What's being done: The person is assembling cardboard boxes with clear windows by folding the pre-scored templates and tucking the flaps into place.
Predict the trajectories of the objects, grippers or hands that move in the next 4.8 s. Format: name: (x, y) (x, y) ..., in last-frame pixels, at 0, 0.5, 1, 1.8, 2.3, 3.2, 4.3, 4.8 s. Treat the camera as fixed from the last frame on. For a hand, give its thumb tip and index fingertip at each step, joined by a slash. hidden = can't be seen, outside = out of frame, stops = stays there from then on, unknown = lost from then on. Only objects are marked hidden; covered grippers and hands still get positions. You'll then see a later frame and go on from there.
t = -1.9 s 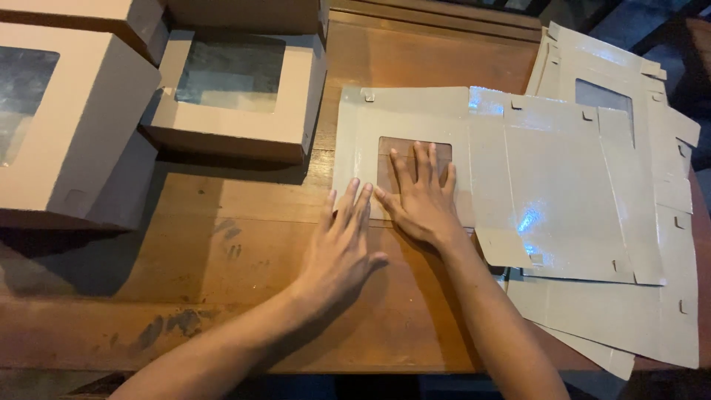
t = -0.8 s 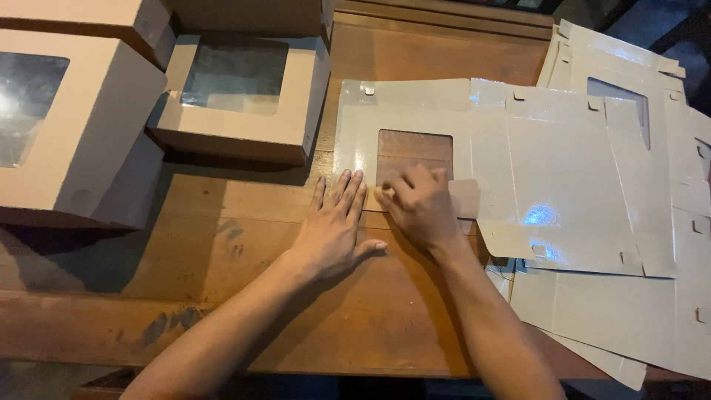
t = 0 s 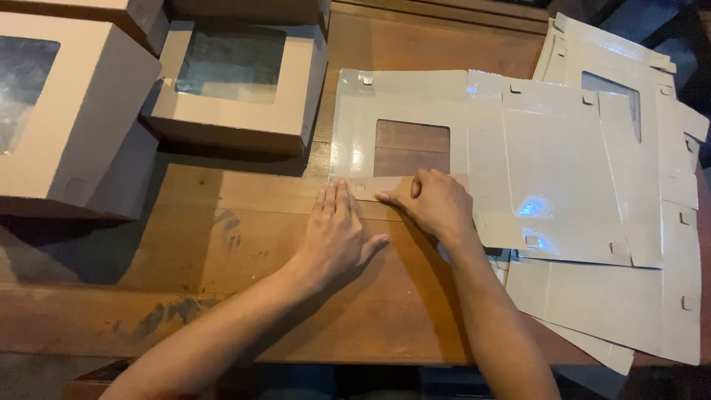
left hand: (391, 239)/(349, 194) (384, 232)/(353, 195) (381, 236)/(354, 200) (381, 231)/(352, 201) (376, 224)/(353, 206) (369, 208)/(353, 201) (364, 199)/(351, 196) (375, 230)/(353, 187)
right hand: (376, 202)/(416, 204) (383, 204)/(428, 202) (392, 208)/(429, 198) (440, 212)/(463, 204) (458, 215)/(482, 203) (457, 217)/(484, 206) (447, 214)/(478, 204) (426, 206)/(445, 167)

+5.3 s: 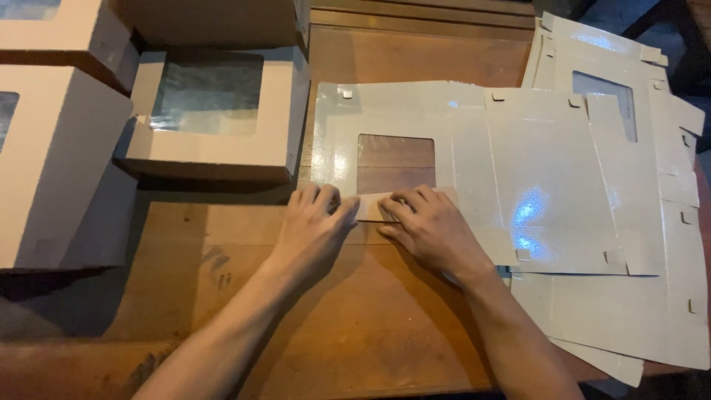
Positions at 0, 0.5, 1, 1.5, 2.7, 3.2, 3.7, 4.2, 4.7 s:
flat cardboard box template with clear window: (489, 167) (491, 171) (489, 175) (494, 170) (479, 185) (471, 192) (487, 212) (501, 255) (455, 256)
left hand: (355, 222)/(355, 205) (363, 215)/(360, 209) (352, 222)/(365, 207) (348, 217)/(357, 208) (369, 225)/(376, 215) (370, 222)/(377, 220) (388, 246)/(389, 242) (422, 308)/(421, 302) (332, 236)/(333, 245)
right hand: (382, 230)/(383, 204) (383, 214)/(382, 204) (413, 217)/(408, 205) (438, 225)/(433, 204) (394, 222)/(393, 202) (435, 239)/(445, 236) (460, 253)/(484, 228) (438, 185)/(444, 137) (456, 163)/(458, 161)

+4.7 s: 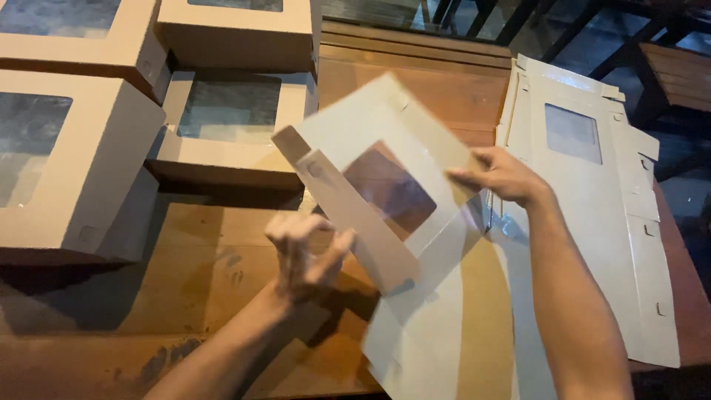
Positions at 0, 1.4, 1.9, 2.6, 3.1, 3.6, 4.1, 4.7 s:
flat cardboard box template with clear window: (450, 258) (412, 217) (401, 212) (402, 191) stops
left hand: (343, 232)/(343, 241) (359, 228)/(333, 187) (364, 230)/(363, 191) (383, 206)/(373, 175) (381, 206)/(362, 177) (389, 221)/(358, 182) (399, 223)/(362, 196) (401, 213)/(364, 173)
right hand: (449, 174)/(451, 173) (456, 180)/(488, 151) (462, 190)/(472, 161) (459, 186)/(470, 161) (440, 190)/(457, 165) stops

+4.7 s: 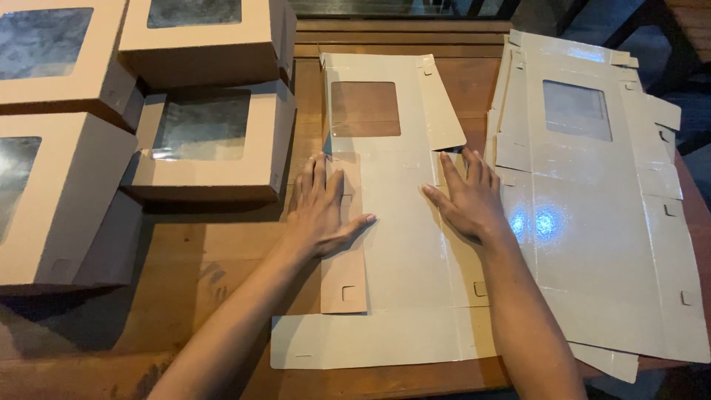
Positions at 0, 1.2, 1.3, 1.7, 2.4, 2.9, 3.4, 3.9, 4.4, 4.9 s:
flat cardboard box template with clear window: (384, 192) (384, 192) (385, 191) (382, 171) (386, 161) stops
left hand: (377, 216)/(342, 176) (380, 283)/(344, 216) (379, 278)/(344, 214) (372, 253)/(340, 208) (376, 268)/(349, 211) (334, 251)/(331, 209) (338, 248)/(332, 232) (385, 299)/(345, 240) (366, 289)/(334, 243) (308, 235)/(304, 201)
right hand: (424, 187)/(442, 157) (425, 185)/(444, 156) (427, 184)/(446, 157) (425, 189)/(445, 162) (424, 187)/(460, 159) (425, 187)/(455, 155) (428, 183)/(451, 158) (429, 181)/(449, 155) (430, 183)/(450, 155) (432, 181)/(456, 154)

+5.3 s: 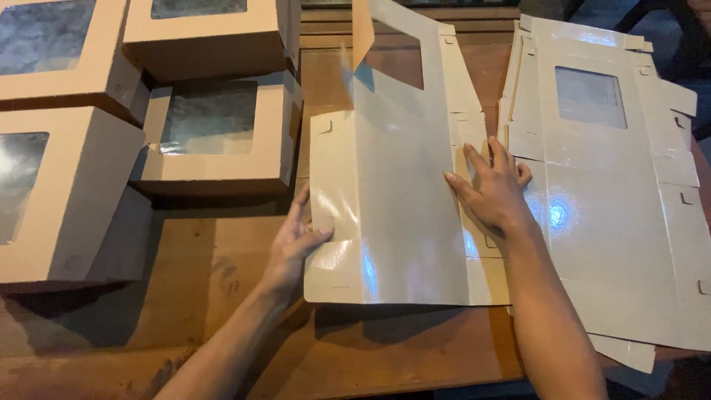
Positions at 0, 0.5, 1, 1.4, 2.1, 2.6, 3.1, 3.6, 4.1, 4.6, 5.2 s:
left hand: (325, 231)/(311, 186) (330, 226)/(335, 195) (324, 227)/(294, 188) (337, 255)/(341, 241) (377, 327)/(352, 297) (382, 327)/(354, 291) (395, 342)/(354, 290) (412, 369)/(353, 294) (395, 320)/(345, 284) (402, 310)/(353, 277) (294, 291)/(284, 266)
right hand: (446, 174)/(465, 149) (433, 183)/(445, 155) (429, 189)/(447, 155) (426, 190)/(448, 154) (428, 190)/(447, 152) (429, 191)/(448, 152) (429, 190)/(448, 152) (429, 192)/(444, 153) (428, 192)/(445, 154) (429, 193)/(446, 153) (439, 192)/(454, 156)

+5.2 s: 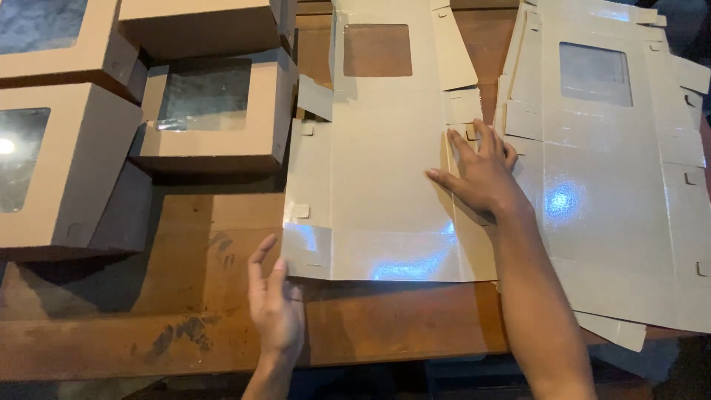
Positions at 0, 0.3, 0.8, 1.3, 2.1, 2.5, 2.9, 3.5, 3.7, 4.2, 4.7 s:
flat cardboard box template with clear window: (389, 134) (389, 131) (384, 133) (393, 131) (402, 131) (408, 123) (394, 126) (384, 127) (370, 131) (379, 130) (380, 128)
left hand: (282, 263)/(274, 239) (294, 258)/(284, 236) (316, 242)/(337, 234) (319, 219)/(311, 194) (325, 178)/(337, 149) (322, 190)/(347, 174) (303, 183)/(361, 165) (334, 182)/(337, 204) (323, 176)/(320, 204) (343, 180)/(323, 170) (352, 165)/(334, 152)
right hand: (429, 170)/(448, 134) (411, 207)/(413, 159) (390, 268)/(350, 199) (413, 258)/(361, 197) (431, 257)/(368, 196) (398, 258)/(347, 204) (364, 272)/(326, 209) (354, 275)/(323, 235) (333, 265)/(310, 249) (340, 290)/(314, 258) (322, 275)/(328, 247)

